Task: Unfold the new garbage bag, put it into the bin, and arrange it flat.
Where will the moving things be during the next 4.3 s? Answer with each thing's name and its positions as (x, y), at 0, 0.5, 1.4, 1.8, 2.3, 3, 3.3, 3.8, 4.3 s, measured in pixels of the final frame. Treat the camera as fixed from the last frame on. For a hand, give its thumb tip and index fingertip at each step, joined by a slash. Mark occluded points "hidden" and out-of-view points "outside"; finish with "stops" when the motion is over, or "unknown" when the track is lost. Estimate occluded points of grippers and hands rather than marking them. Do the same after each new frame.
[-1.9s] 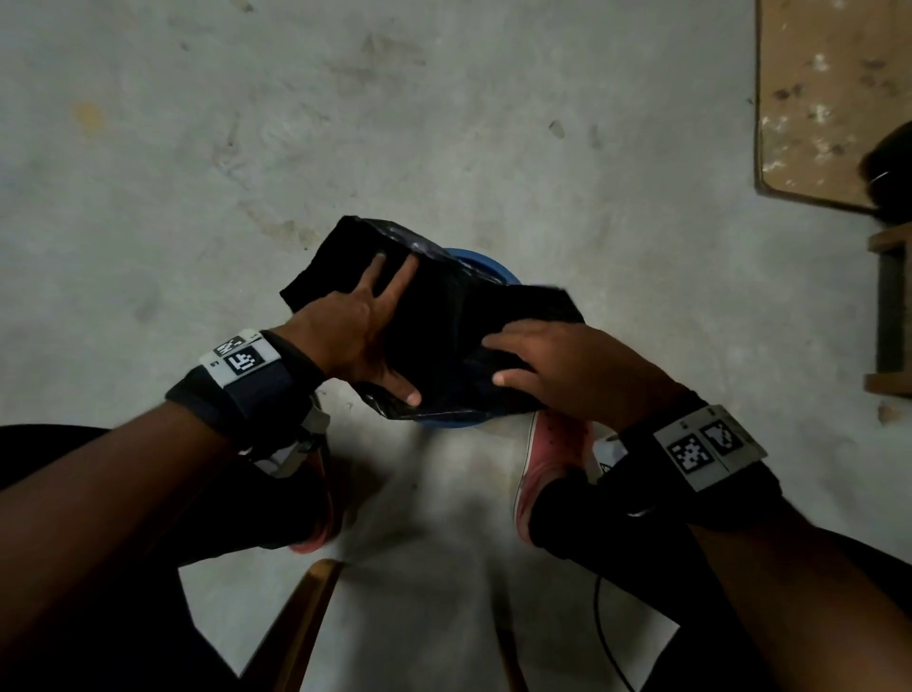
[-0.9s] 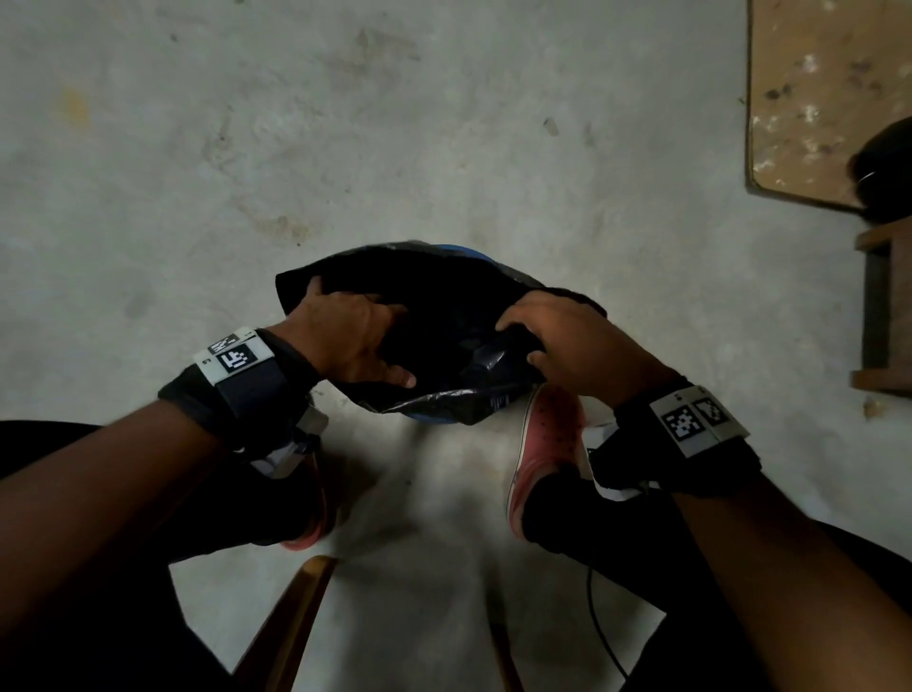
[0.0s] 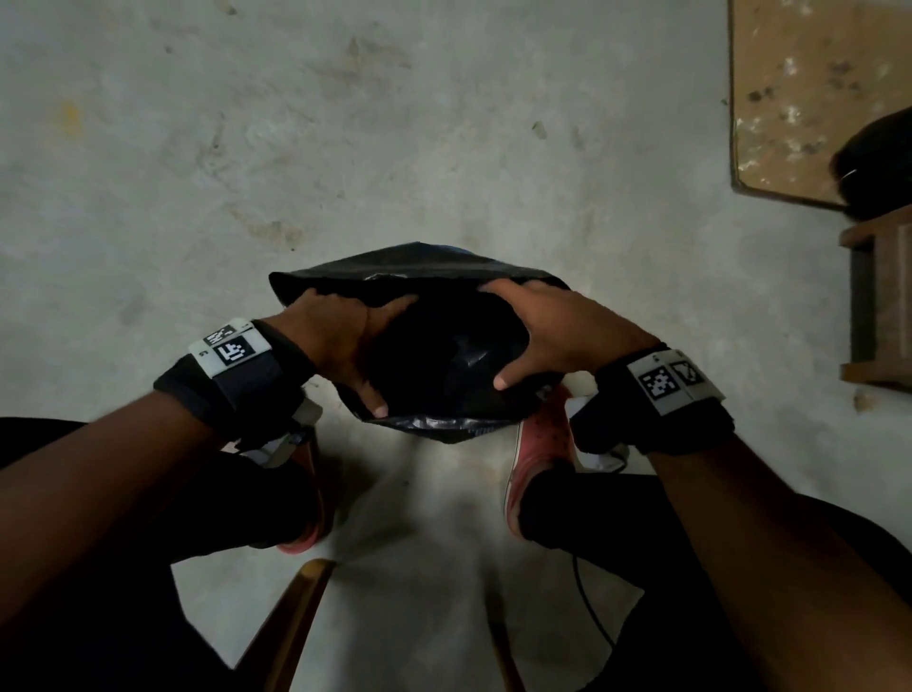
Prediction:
black plastic garbage bag: (432, 340) (434, 314) (435, 280) (441, 313) (441, 333) (448, 335) (451, 333) (445, 326) (436, 320)
left hand: (385, 412)/(410, 292) (411, 286)/(409, 236) (398, 302)/(398, 262) (412, 337)/(399, 260) (401, 388)/(395, 317) (407, 358)/(396, 316) (401, 347)/(404, 306) (424, 356)/(437, 332) (429, 370)/(429, 357)
right hand: (496, 386)/(486, 290) (509, 274)/(504, 239) (481, 312)/(494, 295) (496, 338)/(507, 277) (486, 373)/(509, 305) (484, 359)/(510, 373) (481, 363)/(506, 369) (469, 337)/(460, 335) (459, 372)/(466, 363)

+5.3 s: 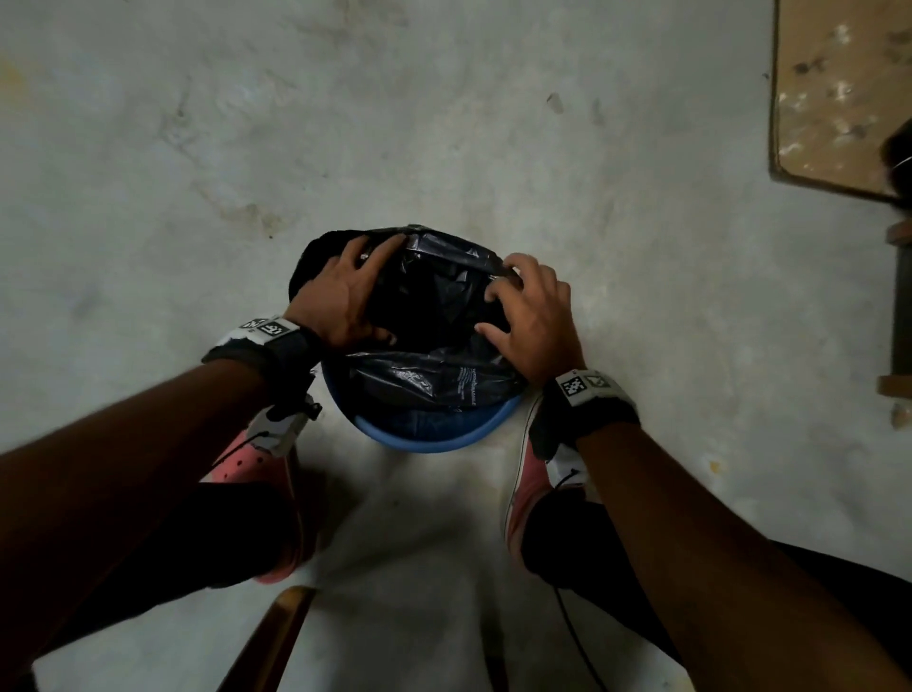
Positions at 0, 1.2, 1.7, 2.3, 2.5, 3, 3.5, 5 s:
black plastic garbage bag: (423, 314) (429, 350) (427, 361) (432, 338) (429, 319) (440, 333) (447, 327) (447, 325)
left hand: (393, 345)/(402, 238) (392, 438)/(371, 361) (387, 455)/(373, 423) (341, 377)/(340, 358) (363, 361)/(359, 313) (374, 361)/(374, 273) (393, 282)/(383, 254) (371, 422)/(385, 414)
right hand: (481, 330)/(495, 301) (493, 467)/(494, 429) (491, 483)/(490, 435) (519, 402)/(520, 411) (518, 357)/(529, 366) (536, 368)/(550, 296) (544, 350)/(541, 286) (481, 440)/(470, 440)

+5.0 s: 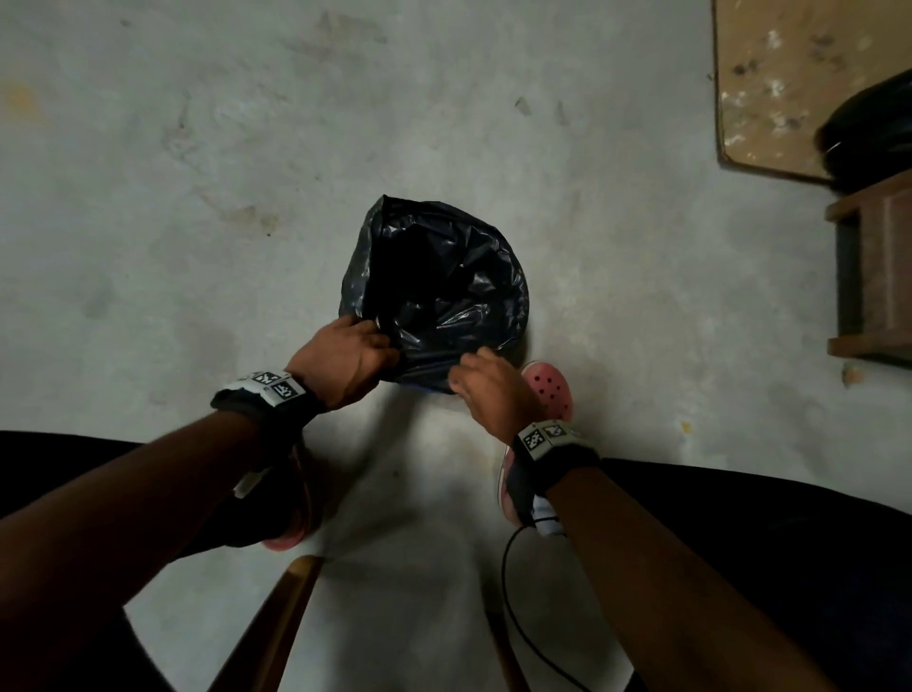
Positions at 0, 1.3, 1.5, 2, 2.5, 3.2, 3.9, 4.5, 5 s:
black plastic garbage bag: (435, 293) (429, 294) (429, 294) (430, 296) (427, 298) (425, 290) (417, 340) (416, 333) (415, 332)
left hand: (372, 379)/(385, 373) (386, 389)/(386, 388) (381, 392)/(378, 389) (324, 339)/(329, 314) (334, 258)/(342, 260) (371, 216)/(390, 212) (340, 286)/(352, 288) (394, 256)/(399, 264) (392, 328)/(388, 321)
right hand: (471, 394)/(460, 393) (477, 388)/(479, 386) (474, 391)/(479, 391) (523, 354)/(515, 343) (518, 292)/(514, 303) (478, 260)/(479, 224) (475, 281)/(471, 281) (457, 260)/(447, 272) (441, 325)/(449, 319)

